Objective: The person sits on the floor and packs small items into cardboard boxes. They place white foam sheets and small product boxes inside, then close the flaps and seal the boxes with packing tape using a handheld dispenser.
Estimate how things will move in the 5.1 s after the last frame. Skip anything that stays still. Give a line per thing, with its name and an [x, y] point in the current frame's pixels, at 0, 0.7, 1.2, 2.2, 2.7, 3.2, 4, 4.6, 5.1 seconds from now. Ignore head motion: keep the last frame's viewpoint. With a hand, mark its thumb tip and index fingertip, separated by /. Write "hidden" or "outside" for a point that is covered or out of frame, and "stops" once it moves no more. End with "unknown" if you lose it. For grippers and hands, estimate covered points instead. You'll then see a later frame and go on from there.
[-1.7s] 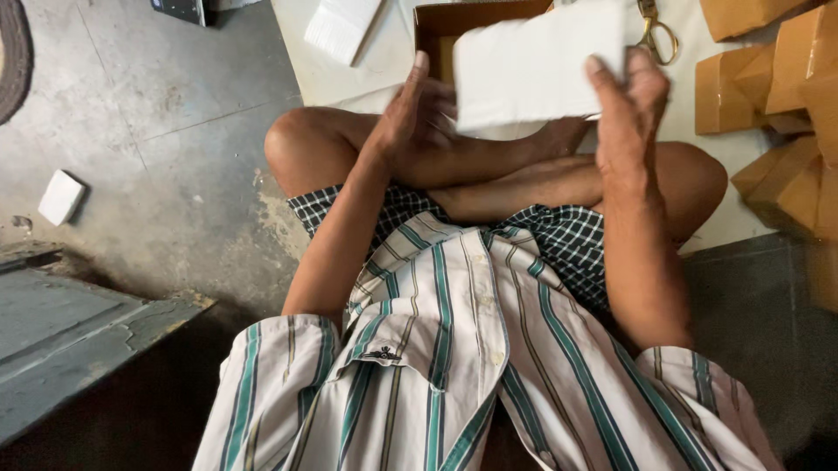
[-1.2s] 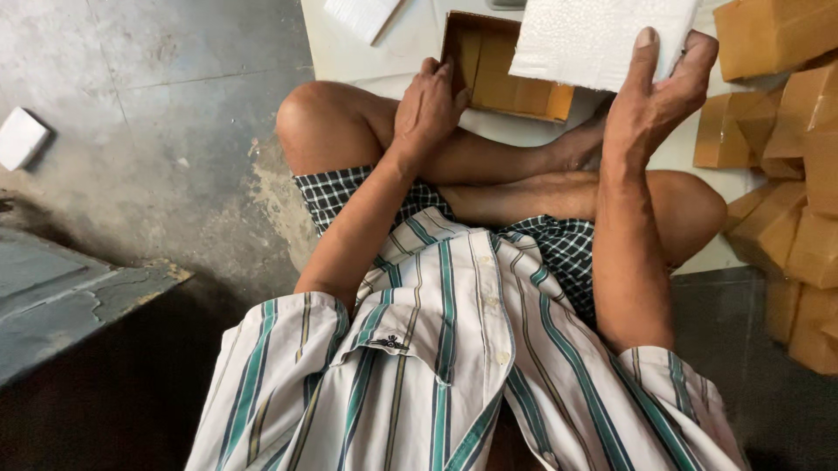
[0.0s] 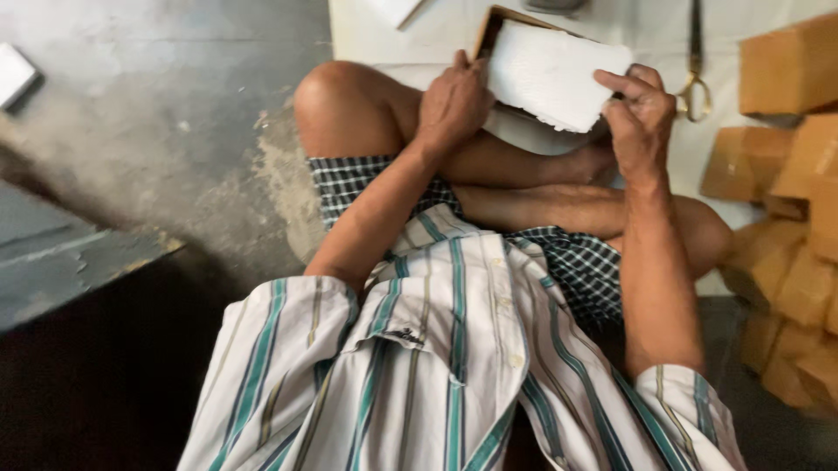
white foam sheet: [557, 75] [533, 76] [534, 75] [522, 91] stops
brown cardboard box: [547, 73] [551, 72] [549, 77] [534, 90] stops
black smartwatch product box: hidden hidden hidden hidden outside outside [466, 81] [509, 107] [514, 109]
left hand: [486, 92]/[483, 63] [485, 88]/[486, 60] [491, 88]/[485, 78] outside outside outside [468, 73]/[480, 59] [505, 99]/[495, 91] [537, 127]/[545, 55]
right hand: [607, 105]/[597, 81] [583, 68]/[576, 70] [503, 97]/[512, 83] [553, 139]/[554, 125] [539, 165]/[543, 158] [541, 150]/[545, 146] [507, 97]/[472, 84] [541, 122]/[515, 111] [530, 117]/[502, 115]

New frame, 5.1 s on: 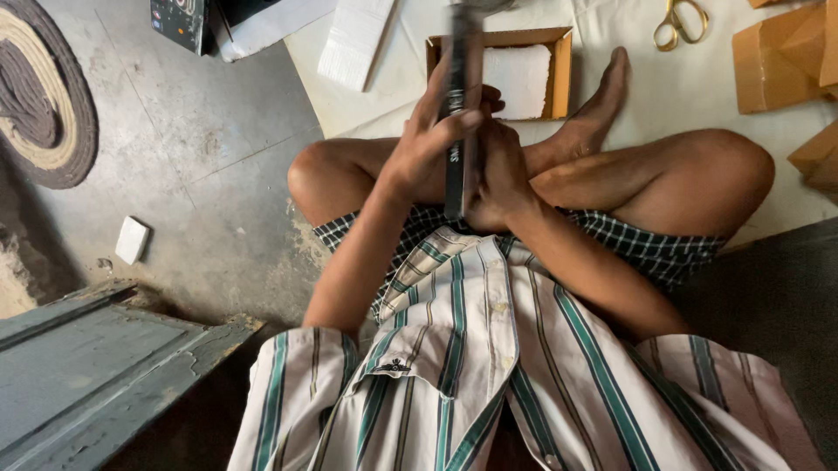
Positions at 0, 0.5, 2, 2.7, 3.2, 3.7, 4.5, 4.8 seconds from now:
brown cardboard box: [504, 76] [499, 100] [453, 87] [468, 84] [481, 83] [475, 87] [467, 78] [469, 72]
black smartwatch product box: [461, 115] [499, 60] [454, 86] [473, 86] [475, 84] [464, 88] hidden hidden
left hand: [472, 128]/[464, 55] [487, 119]/[494, 5] [467, 113]/[503, 70] [443, 97]/[481, 61] [454, 107]/[495, 66] [462, 91]/[508, 68] [497, 124]/[497, 89] [513, 125]/[496, 89]
right hand: [487, 113]/[461, 123] [506, 132]/[506, 129] [533, 117]/[538, 125] [508, 111]/[516, 114] [550, 103]/[547, 89] [503, 88]/[530, 93] [429, 74]/[417, 84] [429, 79]/[433, 75]

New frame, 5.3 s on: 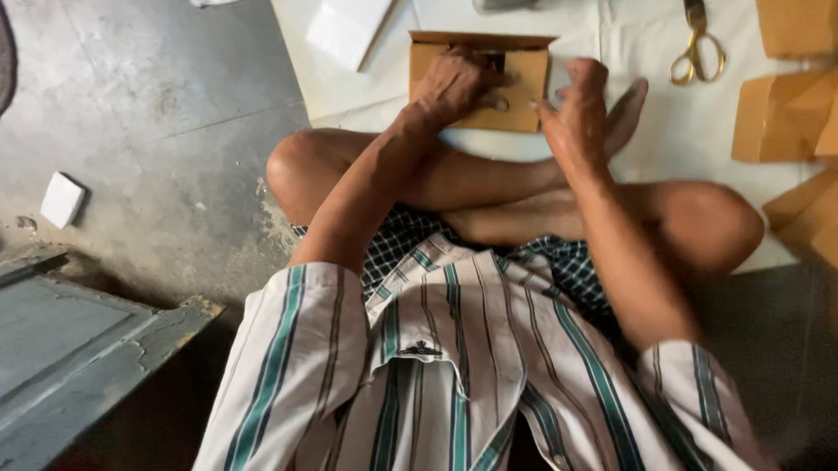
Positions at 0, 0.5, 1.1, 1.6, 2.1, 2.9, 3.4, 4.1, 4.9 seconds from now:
brown cardboard box: [479, 82] [477, 87] [481, 84] [567, 90] [494, 196] [508, 189] [517, 113] [519, 92] [518, 95]
brown packing tape: hidden hidden hidden outside outside outside outside outside [519, 4]
left hand: [507, 104]/[517, 68] [485, 114]/[470, 115] [475, 133]/[504, 40] [570, 160]/[558, 74] [495, 169]/[478, 148] [516, 158]/[492, 135] [522, 61]/[514, 63] [520, 36]/[499, 15] [512, 37]/[491, 26]
right hand: [526, 104]/[569, 56] [511, 132]/[525, 81] [515, 117]/[560, 76] [572, 82]/[614, 56] [488, 240]/[489, 198] [505, 218]/[516, 173] [583, 12]/[588, 6] outside [524, 59]/[517, 65]

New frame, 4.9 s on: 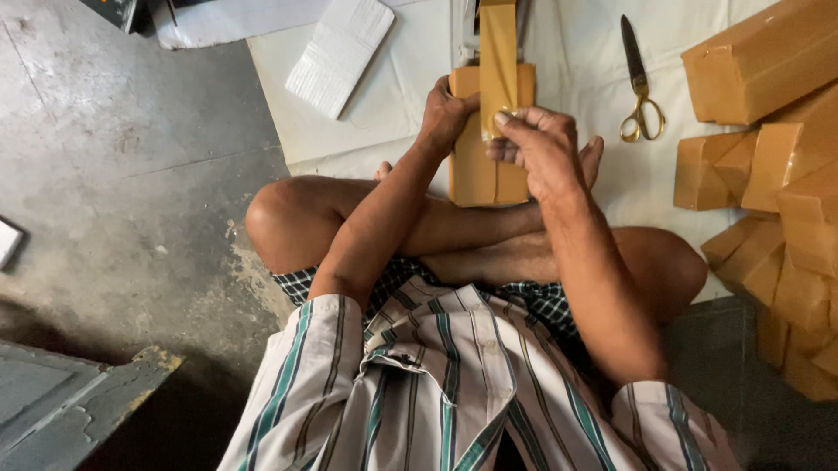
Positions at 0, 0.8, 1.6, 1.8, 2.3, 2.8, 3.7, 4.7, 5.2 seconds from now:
brown cardboard box: [490, 141] [492, 207] [498, 189] [499, 189] [499, 187] [503, 183] [501, 178] [495, 159] [498, 161]
brown packing tape: [498, 68] [509, 107] [510, 101] [508, 101] [507, 100] [507, 95] [509, 71] [507, 76] [510, 90]
left hand: [485, 92]/[466, 80] [497, 166]/[473, 148] [501, 150]/[480, 126] [501, 151]/[477, 126] [503, 153]/[476, 127] [500, 149]/[480, 122] [422, 41]/[497, 64] [502, 170]/[488, 110] [503, 178]/[486, 105]
right hand: [502, 113]/[494, 118] [519, 126]/[536, 116] [515, 126]/[538, 120] [515, 127]/[533, 121] [511, 126]/[541, 128] [494, 128]/[534, 122] [504, 137]/[504, 116] [516, 178]/[520, 121] [505, 122]/[529, 140]

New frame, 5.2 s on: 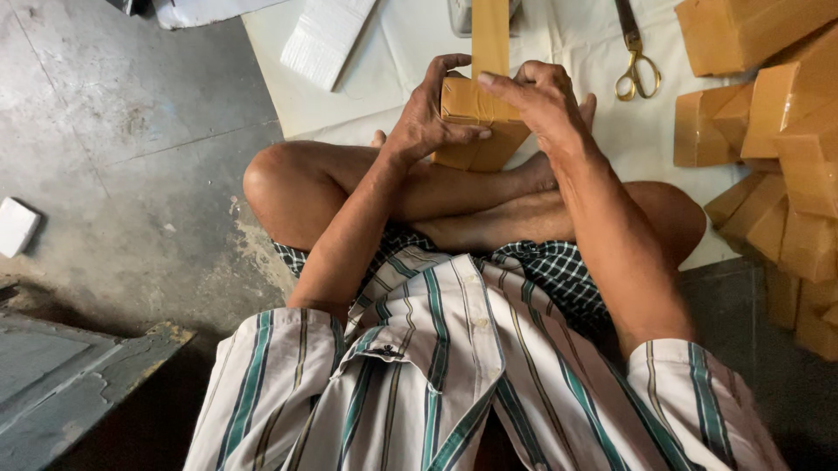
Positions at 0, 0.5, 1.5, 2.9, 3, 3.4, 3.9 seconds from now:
brown cardboard box: [482, 123] [485, 127] [480, 124] [495, 139] [498, 147] [499, 150] [480, 151]
brown packing tape: [490, 46] [493, 37] [482, 25] [492, 61] [493, 70] [497, 72] [477, 86]
left hand: [487, 140]/[467, 64] [485, 143]/[468, 99] [449, 110]/[465, 104] [472, 103]/[455, 91] [484, 115]/[471, 93] [476, 71]/[504, 62] [459, 82]/[456, 91]
right hand: [486, 80]/[514, 99] [486, 66]/[517, 97] [587, 89]/[510, 88] [523, 110]/[531, 99] [522, 117]/[538, 102] [516, 130]/[536, 107] [510, 153]/[516, 100]

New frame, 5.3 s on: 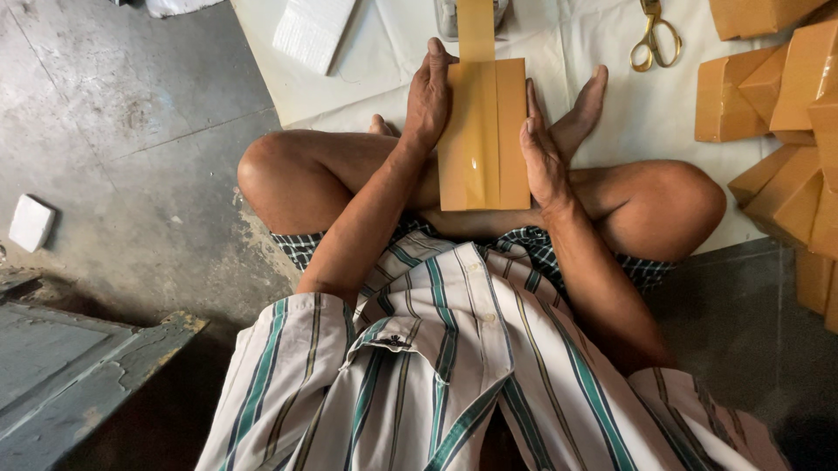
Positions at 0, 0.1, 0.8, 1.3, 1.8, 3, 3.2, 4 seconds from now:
brown packing tape: [477, 63] [477, 64] [477, 58] [482, 59] [474, 45] [481, 47] stops
left hand: [434, 46]/[459, 64] [441, 47]/[459, 60] [486, 72]/[463, 73] [462, 60]/[458, 78] [480, 70]/[458, 75] [449, 52]/[461, 67] [448, 55]/[462, 73] [491, 78]/[470, 75]
right hand: [530, 126]/[537, 84] [526, 128]/[530, 86] [475, 229]/[542, 116] [460, 107]/[566, 14] [483, 159]/[563, 60] [463, 141]/[544, 53] [468, 61]/outside [463, 229]/[511, 122]

